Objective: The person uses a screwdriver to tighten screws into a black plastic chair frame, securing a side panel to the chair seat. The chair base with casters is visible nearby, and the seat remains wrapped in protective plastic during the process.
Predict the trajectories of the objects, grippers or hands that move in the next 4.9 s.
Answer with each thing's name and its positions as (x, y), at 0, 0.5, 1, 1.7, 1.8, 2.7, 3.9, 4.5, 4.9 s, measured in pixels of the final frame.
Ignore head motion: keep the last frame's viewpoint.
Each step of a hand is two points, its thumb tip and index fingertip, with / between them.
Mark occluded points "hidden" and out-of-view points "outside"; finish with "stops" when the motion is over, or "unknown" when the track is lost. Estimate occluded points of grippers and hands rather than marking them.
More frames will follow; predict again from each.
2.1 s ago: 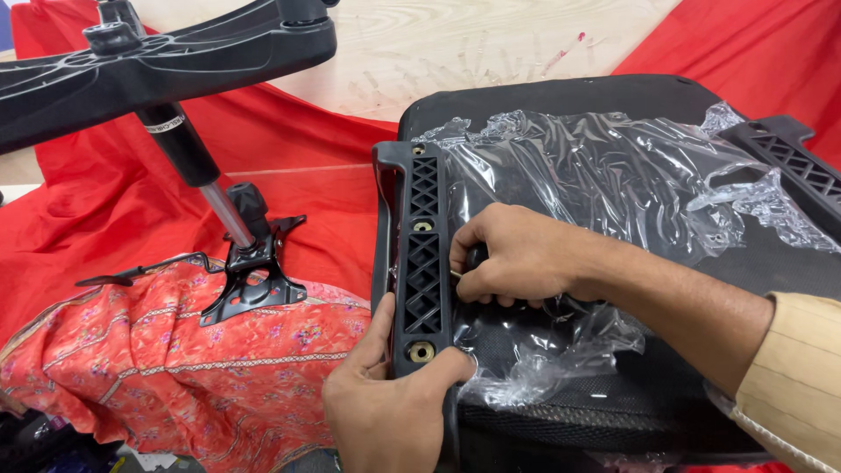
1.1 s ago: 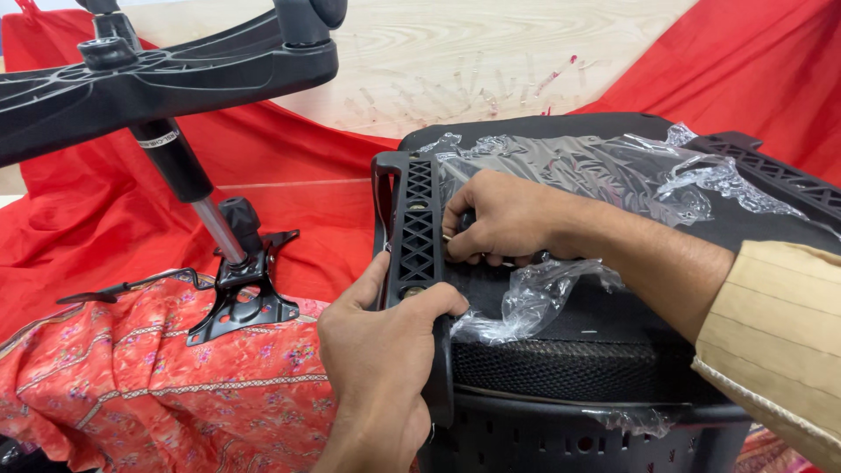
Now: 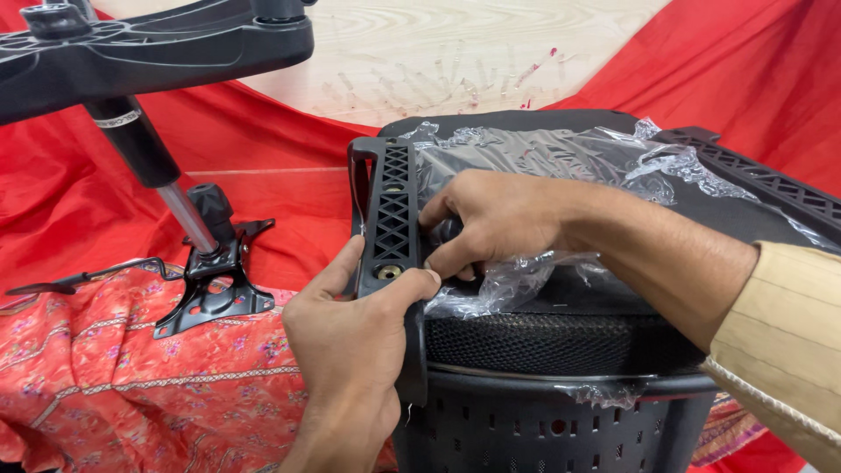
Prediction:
black-handled screwdriver: (451, 230) (521, 237) (499, 213) (502, 214) (498, 213) (512, 218) (502, 215) (518, 213) (527, 220)
black plastic lattice armrest: (392, 223) (402, 230) (394, 226) (399, 225) (397, 224) (409, 229) (390, 227) (391, 228) (393, 233)
brass screw: hidden hidden (440, 206) (440, 202) (439, 201) (454, 205) (445, 198) (453, 201) (459, 203)
left hand: (429, 274)/(376, 234) (358, 278)/(381, 288) (357, 311)/(376, 337) (370, 303)/(391, 311) (369, 303)/(392, 308) (362, 258)/(399, 271) (429, 328)/(393, 286) (424, 313)/(375, 254) (428, 313)/(383, 266)
right hand: (432, 274)/(426, 260) (448, 260)/(440, 258) (408, 216)/(426, 220) (412, 214)/(425, 221) (415, 214)/(428, 222) (420, 212)/(431, 215) (421, 212)/(433, 217) (429, 214)/(431, 222) (430, 215)/(425, 225)

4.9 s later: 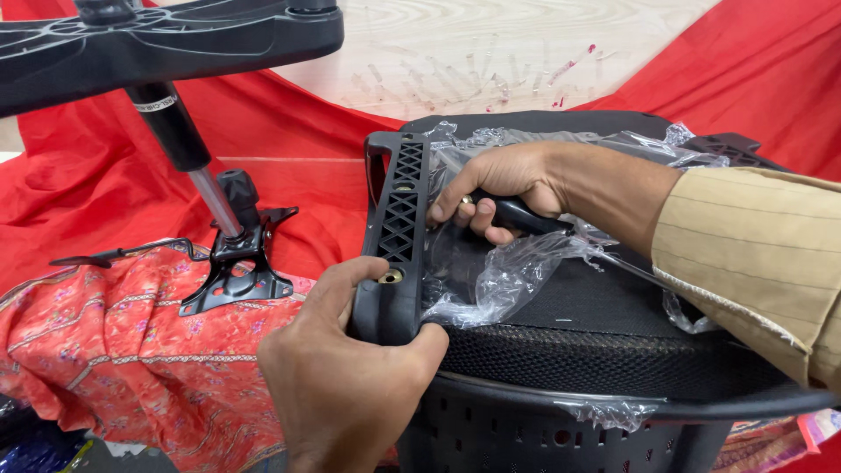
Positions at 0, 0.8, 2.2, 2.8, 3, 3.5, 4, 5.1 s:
black-handled screwdriver: (539, 222) (574, 251) (714, 230) outside outside (825, 248) hidden hidden
black plastic lattice armrest: (398, 226) (387, 213) (536, 127) stops
brass screw: (467, 200) hidden hidden hidden (796, 146) hidden hidden hidden
left hand: (425, 320)/(380, 268) (420, 303)/(365, 237) (617, 221)/(560, 177) (784, 139)/(764, 106) (797, 174)/(790, 134) (784, 196)/(721, 161) (816, 186)/(767, 140) (785, 158)/(692, 128)
right hand: (435, 212)/(430, 221) (425, 311)/(437, 283) (544, 202)/(554, 209) (745, 140)/(727, 138) (809, 156)/(785, 157) (761, 209)/(743, 210) (751, 228)/(752, 234) unknown

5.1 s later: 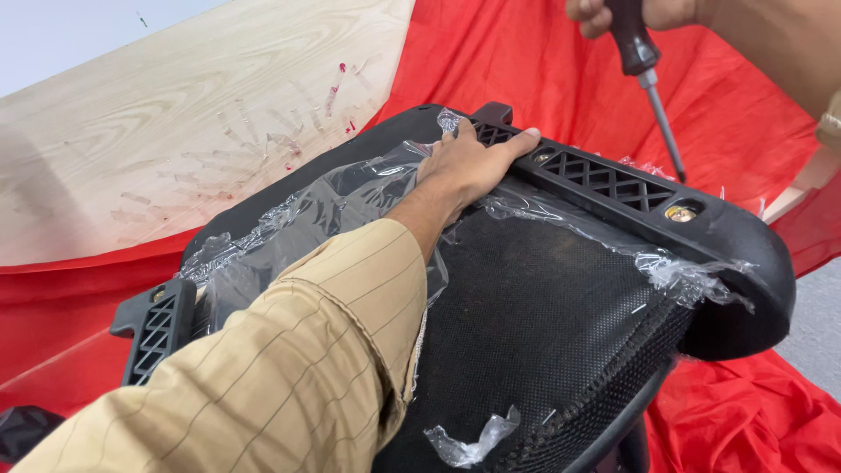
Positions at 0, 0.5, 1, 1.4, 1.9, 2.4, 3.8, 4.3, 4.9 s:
black-handled screwdriver: hidden hidden (509, 31) (495, 44) (480, 39) (470, 30) (458, 42) stops
brass screw: hidden hidden hidden (513, 154) (496, 144) (489, 134) stops
left hand: (538, 137)/(465, 125) (535, 133)/(465, 117) (535, 152)/(472, 129) (533, 155)/(484, 139) (532, 160)/(472, 144) (531, 157)/(472, 136) (534, 153)/(475, 137) (523, 155)/(472, 137) (515, 158)/(470, 138)

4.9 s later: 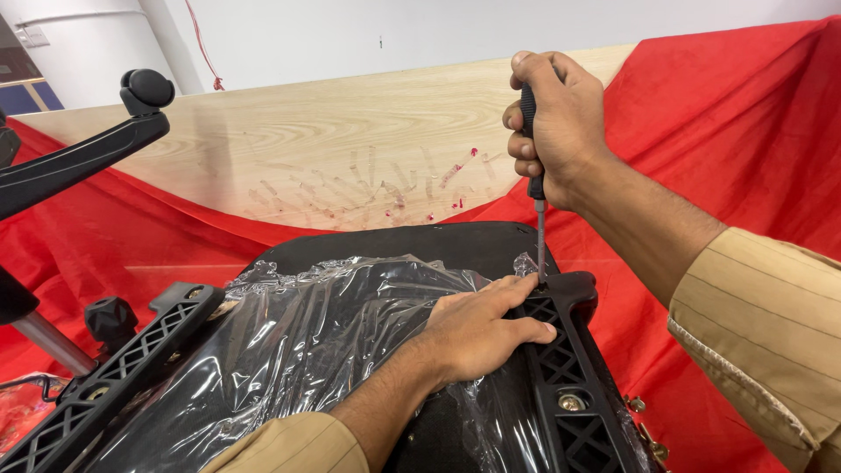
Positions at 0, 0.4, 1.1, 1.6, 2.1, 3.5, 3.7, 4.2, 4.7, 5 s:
black-handled screwdriver: (536, 184) (536, 181) (533, 183) (609, 326) (547, 317) (564, 307) (571, 307) (568, 305) (567, 317) (706, 319)
brass screw: (543, 285) (542, 284) (540, 284) hidden hidden hidden hidden hidden hidden (551, 317)
left hand: (550, 330)/(527, 274) (548, 330)/(528, 270) (544, 328)/(526, 269) (534, 312)/(531, 297) (531, 300)/(537, 265) outside/(601, 438) outside/(595, 441) outside/(620, 414) outside/(617, 413) outside/(627, 405)
right hand: (518, 60)/(522, 87) (520, 57)/(523, 85) (511, 51)/(517, 81) (469, 281)/(489, 279) (513, 382)/(542, 301) (542, 353)/(568, 304) (539, 356)/(573, 310) (536, 355)/(570, 305) (529, 379)/(563, 318) (530, 266)/(574, 276)

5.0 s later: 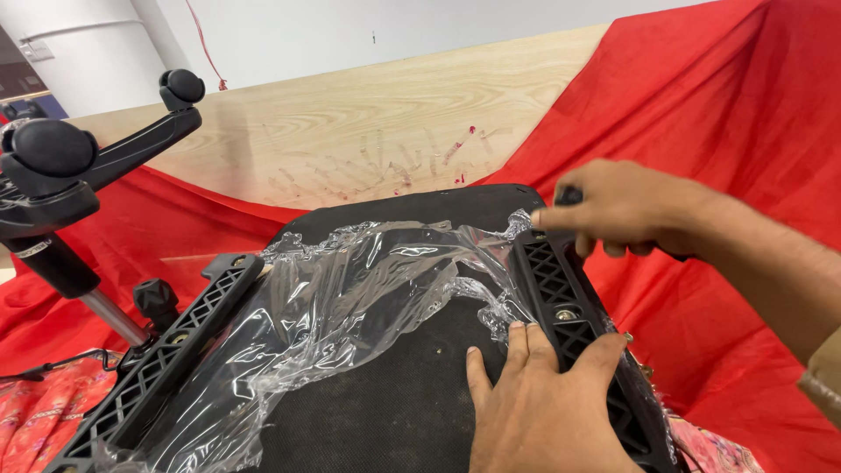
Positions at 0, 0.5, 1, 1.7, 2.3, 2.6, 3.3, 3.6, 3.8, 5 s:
black-handled screwdriver: (668, 248) (576, 155) (560, 162) (558, 150) (552, 156) (550, 158) (550, 160) (548, 158) (546, 158) (558, 155)
left hand: (674, 463)/(609, 326) (648, 402)/(627, 365) (621, 386)/(588, 347) (555, 246)/(560, 229) (553, 250)/(557, 234) (551, 246)/(557, 232) (548, 251)/(553, 239) (545, 250)/(548, 243) (547, 252)/(549, 246) (545, 245)/(551, 237)
right hand: (524, 218)/(563, 226) (564, 13)/(564, 56) (550, 40)/(555, 73) (548, 14)/(547, 58) (542, 12)/(534, 61) (537, 16)/(530, 65) (546, 25)/(538, 68) (545, 29)/(539, 71) (540, 32)/(535, 74) (567, 28)/(555, 51)

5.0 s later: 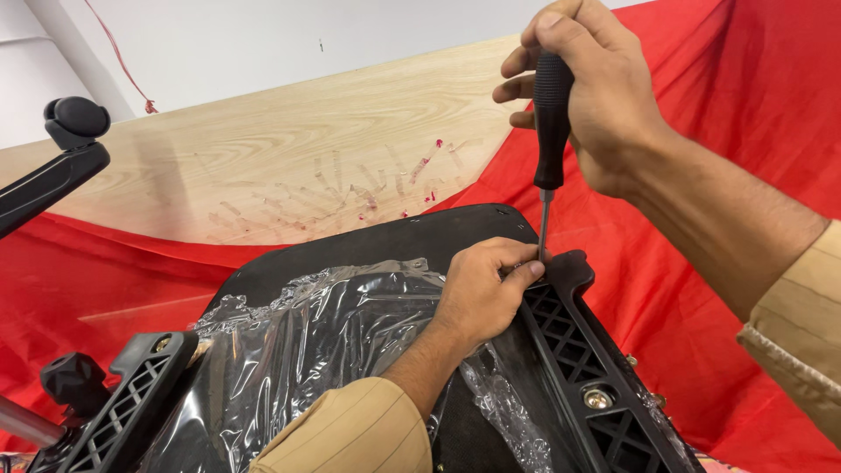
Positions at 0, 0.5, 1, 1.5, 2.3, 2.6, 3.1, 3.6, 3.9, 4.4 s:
black-handled screwdriver: (549, 167) (540, 172) (533, 165) (535, 166) (513, 171) (510, 176) (524, 174) (536, 171) (533, 169) (534, 180)
left hand: (537, 265)/(541, 254) (538, 252)/(549, 233) (539, 252)/(544, 243) (541, 253)/(545, 243) (547, 261)/(545, 253) (552, 260)/(546, 248) (544, 269)/(537, 247) stops
right hand: (551, 20)/(537, 47) outside/(532, 62) (515, 2)/(496, 59) outside/(515, 64) (464, 23)/(462, 75) (448, 27)/(462, 80) (491, 42)/(496, 66) (522, 35)/(515, 64) (510, 27)/(501, 67) (523, 11)/(515, 65)

